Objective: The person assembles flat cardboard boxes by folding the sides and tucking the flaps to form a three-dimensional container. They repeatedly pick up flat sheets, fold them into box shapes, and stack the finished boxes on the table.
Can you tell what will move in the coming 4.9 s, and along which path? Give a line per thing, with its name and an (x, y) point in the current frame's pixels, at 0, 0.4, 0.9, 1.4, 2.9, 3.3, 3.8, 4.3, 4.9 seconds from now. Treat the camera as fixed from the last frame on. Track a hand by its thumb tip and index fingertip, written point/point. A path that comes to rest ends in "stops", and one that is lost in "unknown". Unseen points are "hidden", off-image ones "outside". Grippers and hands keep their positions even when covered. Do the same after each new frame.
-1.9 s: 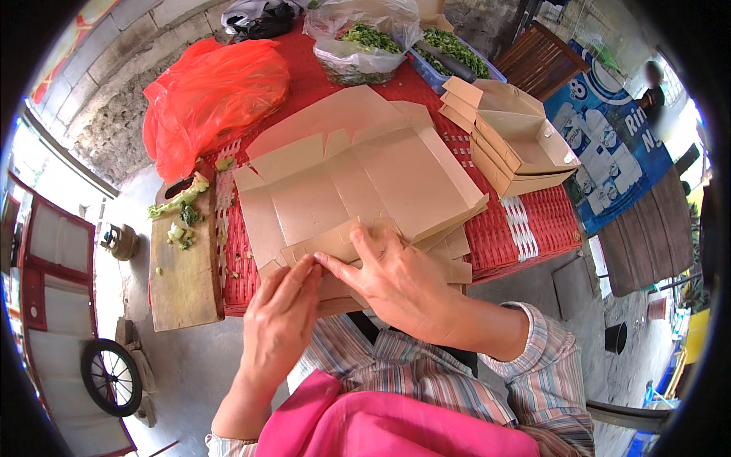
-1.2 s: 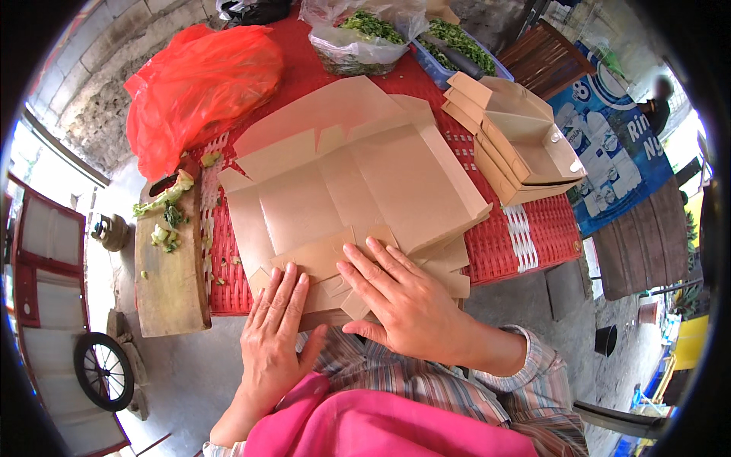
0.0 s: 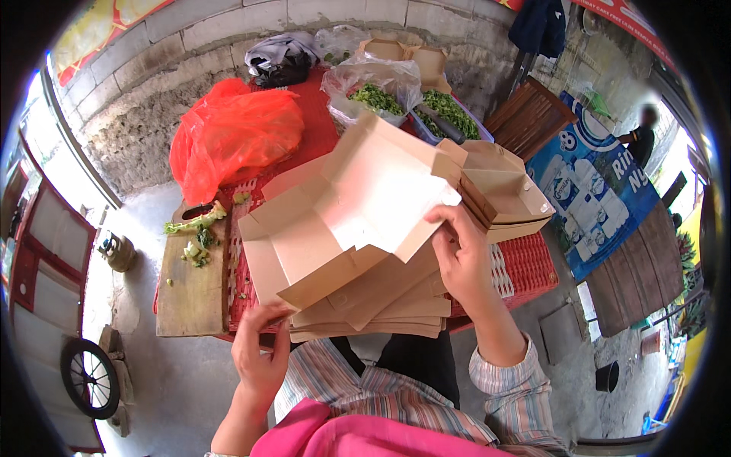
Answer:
brown cardboard food box: (343, 217) (320, 149) (316, 119) (314, 127) (289, 185) (286, 174) (287, 176) (299, 200) (299, 151)
left hand: (281, 324)/(278, 310) (328, 235)/(325, 219) (371, 210)/(369, 162) (349, 192)/(344, 169) (346, 185)/(343, 173) (340, 178)/(341, 168) (348, 188)/(344, 183) (350, 205)/(330, 184) (314, 151)/(300, 137)
right hand: (436, 230)/(431, 216) (393, 126)/(402, 87) (365, 143)/(368, 121) (379, 152)/(377, 144) (365, 177)/(363, 169) (368, 178)/(365, 169) (360, 194)/(361, 179) (374, 192)/(378, 175) (377, 182)/(350, 151)

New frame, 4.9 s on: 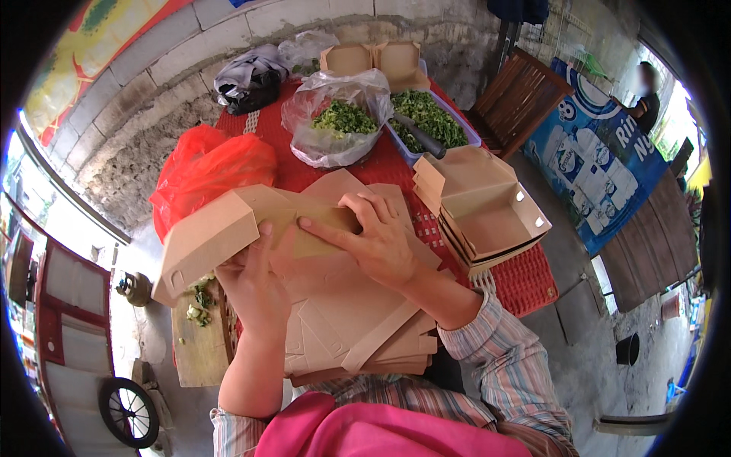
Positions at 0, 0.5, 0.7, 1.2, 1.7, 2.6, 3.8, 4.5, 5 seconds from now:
brown cardboard food box: (254, 231) (278, 238) (265, 295) (267, 260) (276, 267) (267, 263) (318, 193) (280, 217) (304, 255)
left hand: (267, 230)/(253, 213) (304, 244)/(290, 233) (307, 255)/(295, 240) (312, 245)/(300, 228) (319, 240)/(305, 221) (320, 242)/(304, 219) (314, 273)/(318, 249) (263, 221)/(261, 191) (275, 208)/(279, 196)
right hand: (343, 236)/(304, 219) (349, 241)/(336, 205) (338, 254)/(340, 230) (338, 236)/(336, 214) (341, 229)/(342, 218) (339, 230)/(339, 221) (379, 197)/(391, 159) (313, 284)/(317, 197) (330, 250)/(325, 197)

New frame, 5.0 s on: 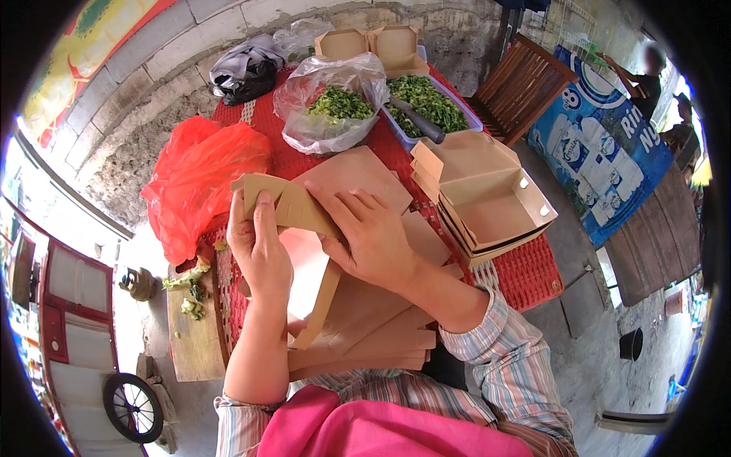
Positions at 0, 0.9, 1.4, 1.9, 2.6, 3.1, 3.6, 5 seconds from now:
brown cardboard food box: (295, 246) (291, 239) (289, 231) (287, 230) (275, 228) (287, 239) (282, 241) (295, 242)
left hand: (263, 197)/(268, 185) (314, 212)/(311, 207) (311, 212)/(308, 207) (320, 212)/(316, 206) (325, 211)/(321, 206) (327, 206)/(324, 206) (321, 209)/(321, 195) (344, 234)/(343, 225)
right hand: (322, 239)/(315, 184) (341, 198)/(345, 188) (342, 194)/(350, 195) (337, 200)/(342, 197) (339, 205)/(343, 198) (338, 209)/(342, 204) (332, 216)/(338, 199) (344, 214)/(355, 192)

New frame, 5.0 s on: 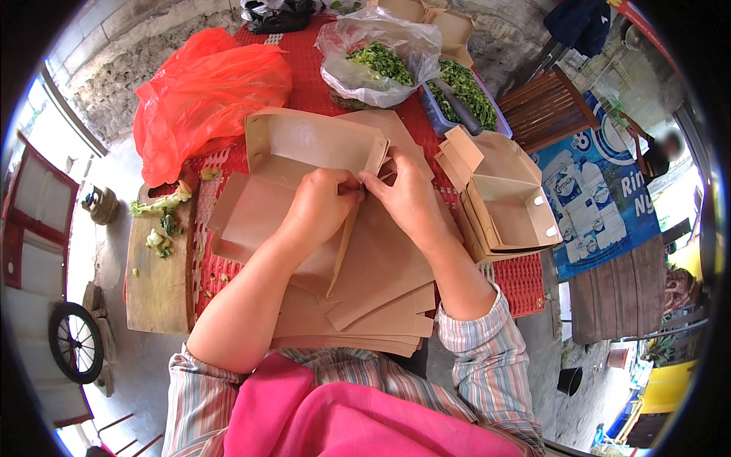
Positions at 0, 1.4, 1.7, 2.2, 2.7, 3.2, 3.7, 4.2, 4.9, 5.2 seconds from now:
brown cardboard food box: (297, 189) (294, 180) (293, 179) (291, 180) (298, 186) (314, 190) (353, 119) (314, 157) (281, 169) (265, 165)
left hand: (355, 194)/(354, 184) (349, 169)/(348, 168) (353, 169)/(352, 161) (358, 171)/(355, 161) (347, 175)/(359, 158) (352, 193)/(373, 166) (324, 217)/(361, 176) (364, 219)/(357, 213) (348, 173)/(350, 166) (331, 163)/(333, 156)
right hand: (362, 173)/(378, 154) (367, 170)/(370, 165) (371, 165)/(372, 161) (368, 169)/(369, 165) (366, 166)/(372, 156) (376, 175)/(386, 154) (414, 141)/(423, 133) (365, 177)/(379, 163) (377, 156)/(385, 152) (369, 161)/(370, 152)

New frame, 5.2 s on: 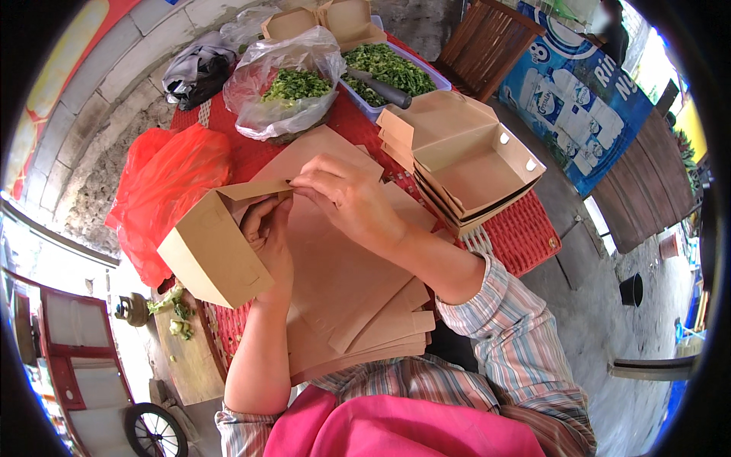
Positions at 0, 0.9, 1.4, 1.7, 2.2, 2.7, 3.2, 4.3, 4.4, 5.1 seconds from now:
brown cardboard food box: (223, 238) (224, 212) (218, 223) (227, 234) (228, 233) (228, 220) (231, 218) (239, 225) (242, 229) (256, 170)
left hand: (281, 206)/(280, 199) (288, 204)/(284, 200) (282, 208)/(282, 203) (287, 210)/(282, 200) (296, 209)/(291, 207) (291, 217)/(287, 213) (298, 220)/(297, 218) (292, 221)/(290, 205) (293, 220)/(290, 203) (297, 232)/(292, 225)
right hand: (305, 192)/(300, 184) (307, 198)/(304, 192) (305, 203)/(303, 198) (303, 197)/(299, 191) (309, 211)/(307, 207) (309, 212)/(307, 206) (313, 209)/(311, 208) (313, 200)/(318, 193) (316, 199)/(321, 193) (330, 151)/(332, 119)

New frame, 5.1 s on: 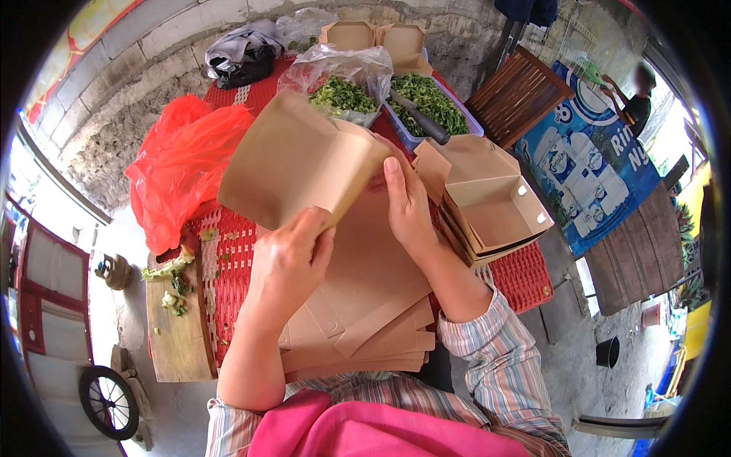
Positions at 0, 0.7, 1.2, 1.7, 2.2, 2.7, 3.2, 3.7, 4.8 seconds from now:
brown cardboard food box: (299, 166) (270, 210) (287, 223) (284, 228) (282, 230) (277, 231) (271, 238) (275, 241) (335, 240)
left hand: (326, 234)/(323, 226) (303, 227)/(279, 215) (316, 229)/(306, 227) (320, 224)/(311, 219) (325, 222)/(312, 220) (322, 223)/(314, 217) (323, 224)/(315, 209) (314, 224)/(320, 207) (248, 191)/(256, 172)
right hand: (373, 167)/(378, 138) (327, 237)/(328, 203) (343, 230)/(353, 213) (346, 219)/(352, 210) (341, 221)/(348, 210) (345, 220)/(351, 209) (343, 223)/(346, 211) (343, 208)/(349, 185) (388, 176)/(384, 134)

